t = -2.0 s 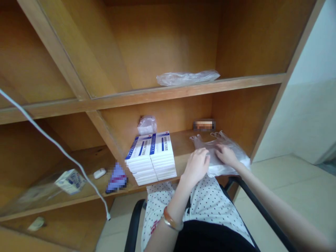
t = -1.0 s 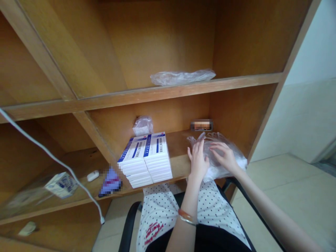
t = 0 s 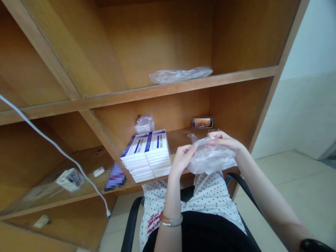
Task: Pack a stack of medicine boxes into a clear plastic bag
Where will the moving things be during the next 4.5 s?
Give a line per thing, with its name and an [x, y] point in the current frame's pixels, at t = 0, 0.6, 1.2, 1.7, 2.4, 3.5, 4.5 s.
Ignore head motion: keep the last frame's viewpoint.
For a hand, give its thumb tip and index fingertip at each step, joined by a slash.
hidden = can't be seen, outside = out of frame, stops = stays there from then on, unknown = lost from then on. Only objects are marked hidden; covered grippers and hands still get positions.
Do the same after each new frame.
clear plastic bag: [209, 156] [207, 146] [211, 153] [208, 151] [201, 145] [205, 152] [202, 150]
left hand: [197, 145]/[196, 155] [195, 148]/[194, 144] [195, 151]/[193, 152] [196, 151]/[199, 158] [196, 153]/[191, 151] [192, 163]/[189, 149] [190, 156]/[190, 157]
right hand: [208, 144]/[213, 145] [216, 136]/[216, 134] [215, 135]/[217, 145] [207, 142]/[214, 148] [217, 149]/[211, 147] [215, 150]/[210, 142] [213, 152]/[205, 143]

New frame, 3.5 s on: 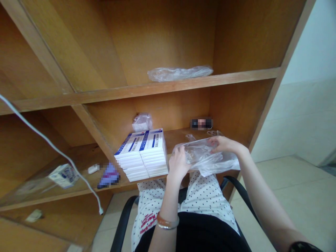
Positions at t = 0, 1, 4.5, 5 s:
left hand: [188, 164]/[186, 150] [186, 157]/[186, 158] [182, 145]/[173, 139] unknown
right hand: [212, 152]/[207, 144] [210, 154]/[203, 145] [143, 145]/[146, 129] [151, 140]/[157, 126]

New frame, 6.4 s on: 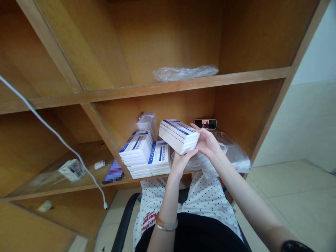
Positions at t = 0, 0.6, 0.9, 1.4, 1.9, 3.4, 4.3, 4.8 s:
clear plastic bag: [202, 161] [202, 161] [202, 161] [202, 161] [202, 161] [207, 157] [199, 148] [197, 144]
small stack of white and blue medicine boxes: [178, 137] [181, 146] [188, 140] [200, 147] [199, 149] [199, 151] [198, 150] [198, 148]
left hand: [196, 150]/[188, 135] [174, 138]/[171, 134] [185, 142]/[180, 134] unknown
right hand: [196, 130]/[190, 124] [192, 148]/[188, 129] [202, 142]/[196, 131] [214, 147]/[206, 134] [214, 151]/[204, 136] [224, 141]/[218, 137] [219, 119]/[219, 117] [218, 114]/[218, 111]

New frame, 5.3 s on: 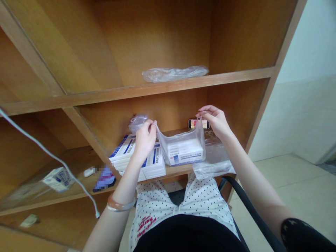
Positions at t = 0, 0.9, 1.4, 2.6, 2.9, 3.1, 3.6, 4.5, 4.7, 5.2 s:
clear plastic bag: [182, 147] [177, 148] [177, 151] [179, 155] [179, 154] [179, 154] [177, 154] [180, 153] stops
small stack of white and blue medicine boxes: [185, 150] [181, 151] [180, 154] stops
left hand: [155, 123]/[157, 129] [154, 120]/[156, 121] [156, 125]/[154, 128] [179, 140]/[178, 133] [173, 138]/[170, 133] [167, 136]/[167, 134] [174, 139]/[175, 137] [167, 137]/[169, 138] [178, 145]/[183, 145] [178, 148]/[181, 129]
right hand: [201, 113]/[200, 111] [189, 116]/[188, 112] [179, 127]/[181, 132] [172, 135]/[172, 140] [174, 133]/[171, 139] [173, 140]/[170, 144] [177, 141]/[172, 137] [193, 140]/[189, 142] [188, 136]/[185, 138] [186, 137]/[184, 137]

